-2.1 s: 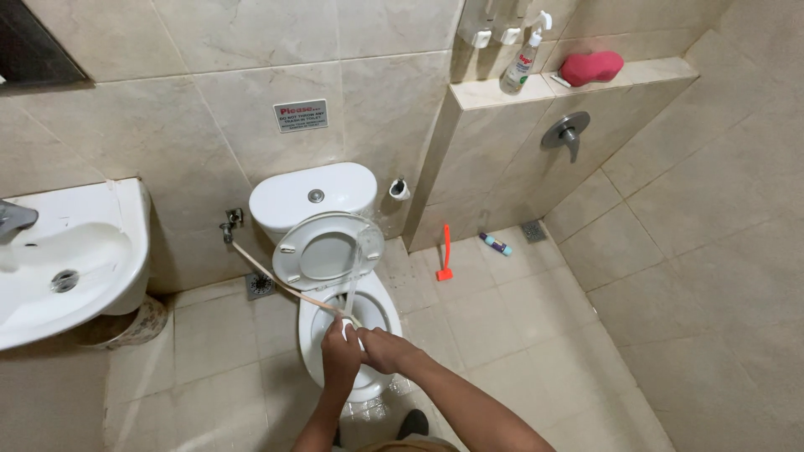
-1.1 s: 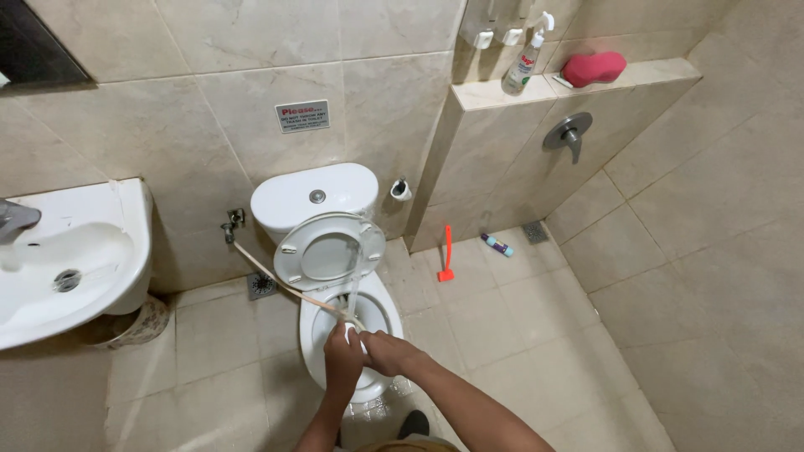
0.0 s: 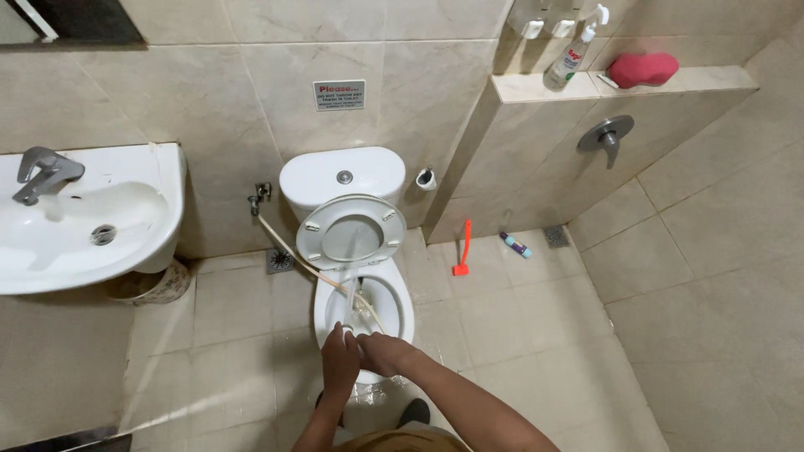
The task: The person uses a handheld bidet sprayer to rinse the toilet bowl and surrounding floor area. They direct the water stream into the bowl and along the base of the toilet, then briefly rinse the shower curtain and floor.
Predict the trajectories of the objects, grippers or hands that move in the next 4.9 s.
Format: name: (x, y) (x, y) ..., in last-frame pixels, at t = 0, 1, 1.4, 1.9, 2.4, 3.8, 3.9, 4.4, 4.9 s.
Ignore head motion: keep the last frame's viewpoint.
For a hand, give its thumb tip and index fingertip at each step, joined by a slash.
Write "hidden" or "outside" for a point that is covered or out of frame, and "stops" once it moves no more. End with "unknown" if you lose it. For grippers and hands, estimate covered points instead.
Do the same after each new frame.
white handheld bidet sprayer: (349, 335) (348, 320) (358, 324) (351, 338) (350, 363) (265, 372) (267, 369) (273, 357) (281, 350)
left hand: (347, 331)/(339, 322) (344, 312)/(333, 301) (354, 315)/(344, 303) (348, 335)/(337, 323) (347, 360)/(336, 348) (264, 360)/(259, 346) (265, 359)/(260, 346) (275, 347)/(269, 334) (282, 340)/(279, 327)
right hand: (356, 362)/(365, 349) (353, 346)/(358, 330) (360, 351)/(366, 330) (359, 370)/(361, 354) (358, 397)/(362, 380) (261, 400)/(277, 382) (261, 401)/(277, 381) (270, 388)/(285, 371) (277, 379)/(292, 366)

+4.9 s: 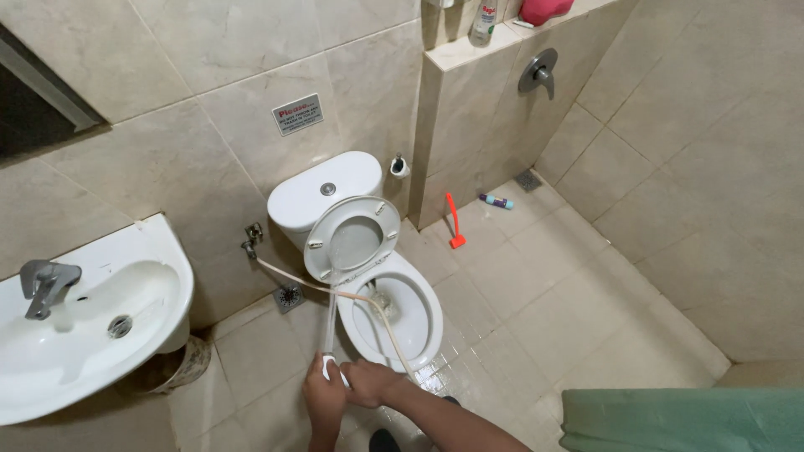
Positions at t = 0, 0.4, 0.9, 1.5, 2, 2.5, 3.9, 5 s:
white handheld bidet sprayer: (332, 368) (348, 356) (362, 335) (373, 305) (395, 270) (384, 284) (379, 250) (377, 203)
left hand: (329, 359)/(319, 350) (347, 348)/(337, 338) (363, 329)/(354, 319) (377, 303)/(377, 292) (398, 268)/(399, 257) (387, 280)/(387, 271) (384, 245)/(387, 237) (378, 197)/(383, 190)
right hand: (341, 394)/(347, 378) (350, 384)/(357, 372) (362, 364)/(368, 351) (362, 324)/(373, 320) (383, 289)/(395, 290) (374, 295)/(388, 301) (369, 257)/(384, 264) (367, 213)/(383, 221)

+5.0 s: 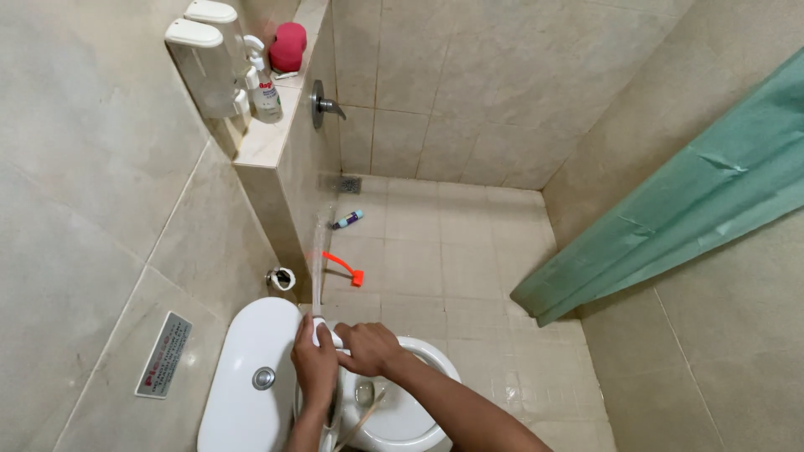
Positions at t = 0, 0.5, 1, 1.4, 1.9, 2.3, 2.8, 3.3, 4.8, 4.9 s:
white handheld bidet sprayer: (324, 331) (293, 304) (420, 304) (517, 342) (551, 349) (522, 358) (499, 339) (505, 306) (486, 331) (483, 334)
left hand: (321, 326)/(311, 315) (288, 295)/(274, 276) (421, 296)/(416, 276) (522, 337)/(520, 320) (558, 349)/(562, 327) (532, 363)/(539, 337) (504, 336)/(504, 315) (504, 298)/(503, 281) (485, 322)/(487, 310) (480, 325)/(483, 312)
right hand: (331, 352)/(346, 339) (306, 329)/(319, 307) (414, 325)/(421, 315) (505, 354)/(509, 347) (530, 359)/(533, 351) (498, 368)/(503, 366) (493, 355)/(498, 357) (500, 325)/(514, 323) (479, 349)/(496, 350) (476, 351)/(493, 352)

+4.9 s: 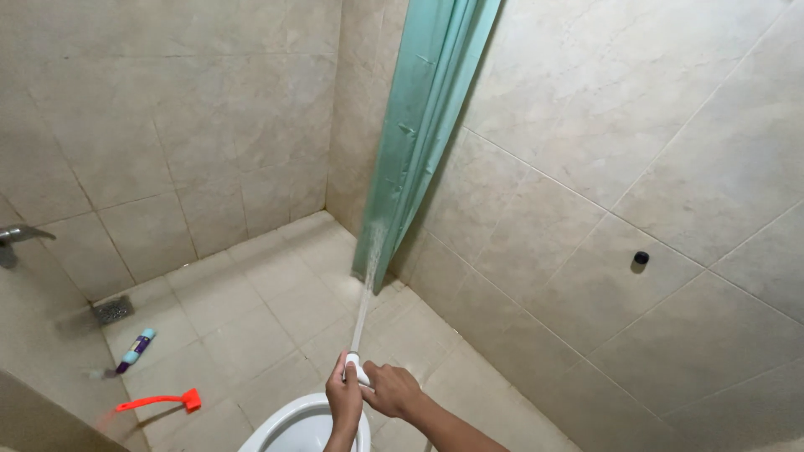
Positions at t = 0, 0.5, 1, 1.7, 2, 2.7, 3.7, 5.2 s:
white handheld bidet sprayer: (356, 369) (353, 395) (358, 404) (363, 404) (364, 397) (372, 411) (352, 431) (351, 424)
left hand: (349, 364)/(345, 351) (347, 389)/(342, 378) (352, 396)/(346, 387) (357, 397)/(351, 389) (359, 389)/(353, 379) (367, 403)/(362, 394) (346, 422)/(338, 413) (344, 415)/(337, 407)
right hand: (358, 389)/(372, 377) (355, 412)/(369, 404) (362, 421)/(373, 412) (367, 421)/(376, 411) (367, 414)/(378, 408) (374, 428)/(383, 418) (356, 449)/(360, 436) (354, 440)/(360, 431)

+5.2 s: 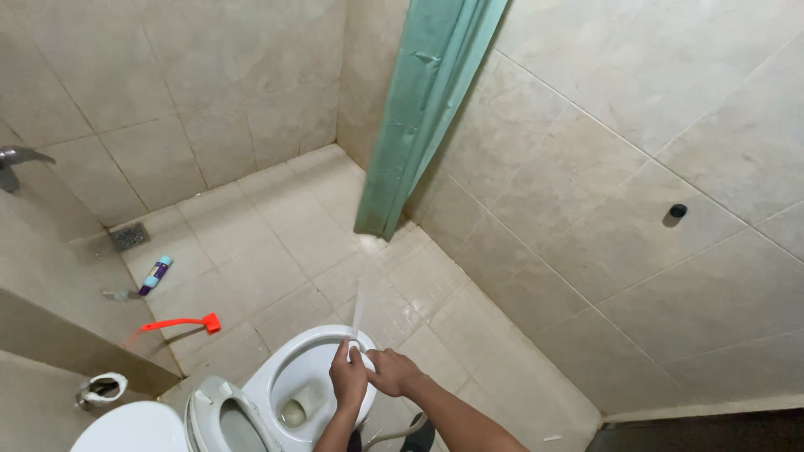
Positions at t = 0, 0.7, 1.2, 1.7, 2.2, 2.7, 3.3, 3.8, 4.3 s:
white handheld bidet sprayer: (359, 354) (352, 345) (348, 337) (344, 316) (341, 315) (338, 321) (330, 324) (350, 308) (371, 312)
left hand: (353, 346)/(347, 337) (351, 336)/(343, 333) (347, 324)/(338, 319) (342, 304)/(333, 296) (339, 305)/(333, 299) (336, 312)/(330, 304) (327, 316)/(318, 309) (348, 299)/(343, 288) (369, 303)/(363, 291)
right hand: (362, 369)/(368, 361) (357, 367)/(365, 355) (354, 358)/(364, 346) (351, 337)/(359, 327) (349, 337)/(357, 326) (347, 342)/(352, 331) (342, 344)/(351, 334) (349, 334)/(362, 321) (371, 334)/(382, 324)

